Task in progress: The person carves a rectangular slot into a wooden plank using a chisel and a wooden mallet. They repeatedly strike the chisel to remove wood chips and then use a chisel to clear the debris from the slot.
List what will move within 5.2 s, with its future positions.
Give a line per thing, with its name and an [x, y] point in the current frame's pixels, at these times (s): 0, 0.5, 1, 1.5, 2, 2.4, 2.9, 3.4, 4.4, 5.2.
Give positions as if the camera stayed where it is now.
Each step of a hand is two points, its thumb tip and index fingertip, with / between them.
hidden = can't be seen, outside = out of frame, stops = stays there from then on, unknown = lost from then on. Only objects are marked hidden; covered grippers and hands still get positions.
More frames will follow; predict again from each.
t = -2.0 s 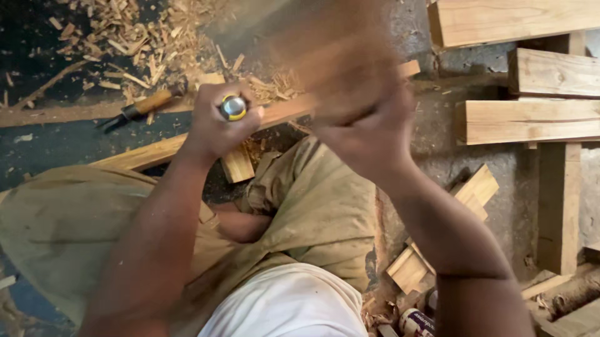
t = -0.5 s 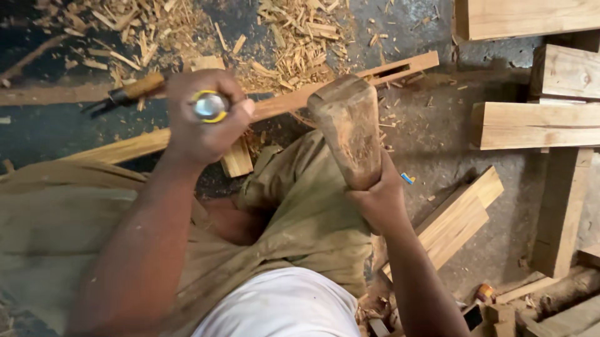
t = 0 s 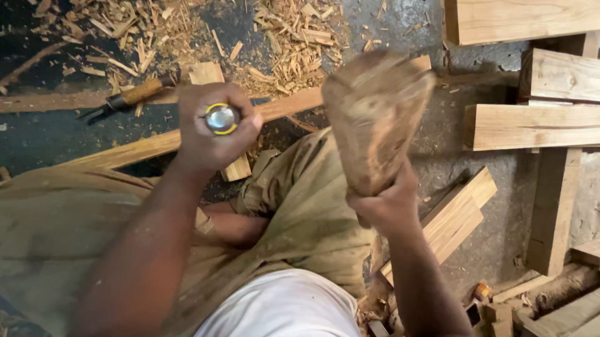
wooden mallet: [375, 131] [340, 105] [336, 131] [343, 134] [341, 149] [346, 168] [303, 136] [483, 138] [395, 209] [320, 111]
wide chisel with yellow and black handle: [220, 119] [226, 112] hidden hidden hidden hidden [239, 121] [243, 107] [181, 47] [90, 83]
left hand: [260, 114]/[246, 122] [270, 113]/[262, 108] [277, 117]/[260, 86] [258, 113]/[248, 113] [276, 120]/[274, 108] [283, 121]/[276, 96] [279, 120]/[268, 111] [270, 120]/[260, 115] [186, 52]/[186, 12] [160, 92]/[150, 71]
right hand: [352, 190]/[374, 151] [321, 118]/[343, 59] [338, 111]/[360, 52] [350, 121]/[375, 61] [355, 127]/[385, 82] [357, 124]/[362, 72] [349, 126]/[362, 74] [334, 122]/[369, 76] [377, 236]/[393, 235] [301, 50]/[313, 31]

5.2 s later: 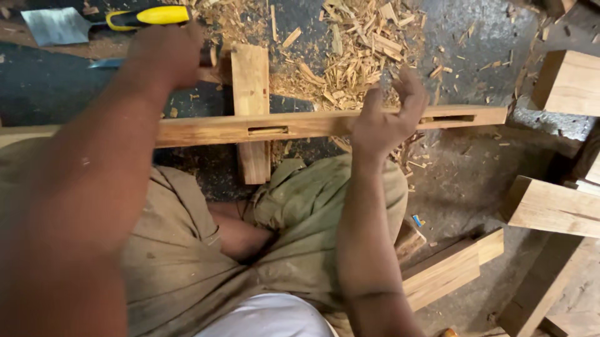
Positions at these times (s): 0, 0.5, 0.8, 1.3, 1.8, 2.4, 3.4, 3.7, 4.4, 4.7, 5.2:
narrow chisel with wooden handle: [159, 61] [246, 119] [242, 136] [266, 161] [255, 159] [260, 167] hidden hidden [320, 144] [310, 153] [228, 161]
left hand: [195, 68]/[190, 38] [282, 147]/[272, 116] [304, 136]/[264, 124] [288, 178]/[284, 163] [276, 173]/[271, 168] [281, 178]/[276, 172] [289, 167]/[296, 157] [286, 158]/[294, 148] [355, 149]/[353, 137] [363, 145]/[355, 142] [295, 169]/[264, 145]
right hand: [386, 84]/[411, 69] [390, 89]/[398, 80] [388, 87]/[393, 80] [384, 85]/[387, 78] [384, 84]/[388, 77] [382, 83]/[388, 76] [154, 188]/[238, 181] outside/[251, 255] [471, 107]/[438, 98] [451, 121]/[433, 115] [327, 100]/[325, 99]

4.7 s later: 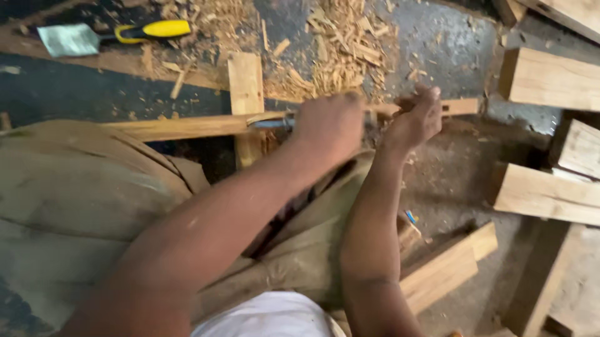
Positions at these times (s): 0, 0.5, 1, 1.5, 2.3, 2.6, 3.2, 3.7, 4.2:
narrow chisel with wooden handle: [309, 119] [253, 89] [290, 112] hidden hidden hidden [284, 92] [266, 120] [285, 149]
left hand: [355, 114]/[347, 113] [303, 104]/[277, 85] [327, 137]/[299, 127] [297, 166]/[301, 146] [277, 153]/[287, 128] [272, 153]/[287, 126] [302, 123]/[295, 95] [289, 140]/[286, 129] [298, 166]/[298, 153]
right hand: [428, 92]/[412, 90] [320, 77]/[318, 78] [337, 68]/[331, 69] [193, 116]/[236, 119] [223, 106]/[240, 123] [231, 90]/[246, 101] [429, 76]/[405, 75] [413, 57]/[390, 56] [400, 50]/[368, 49]

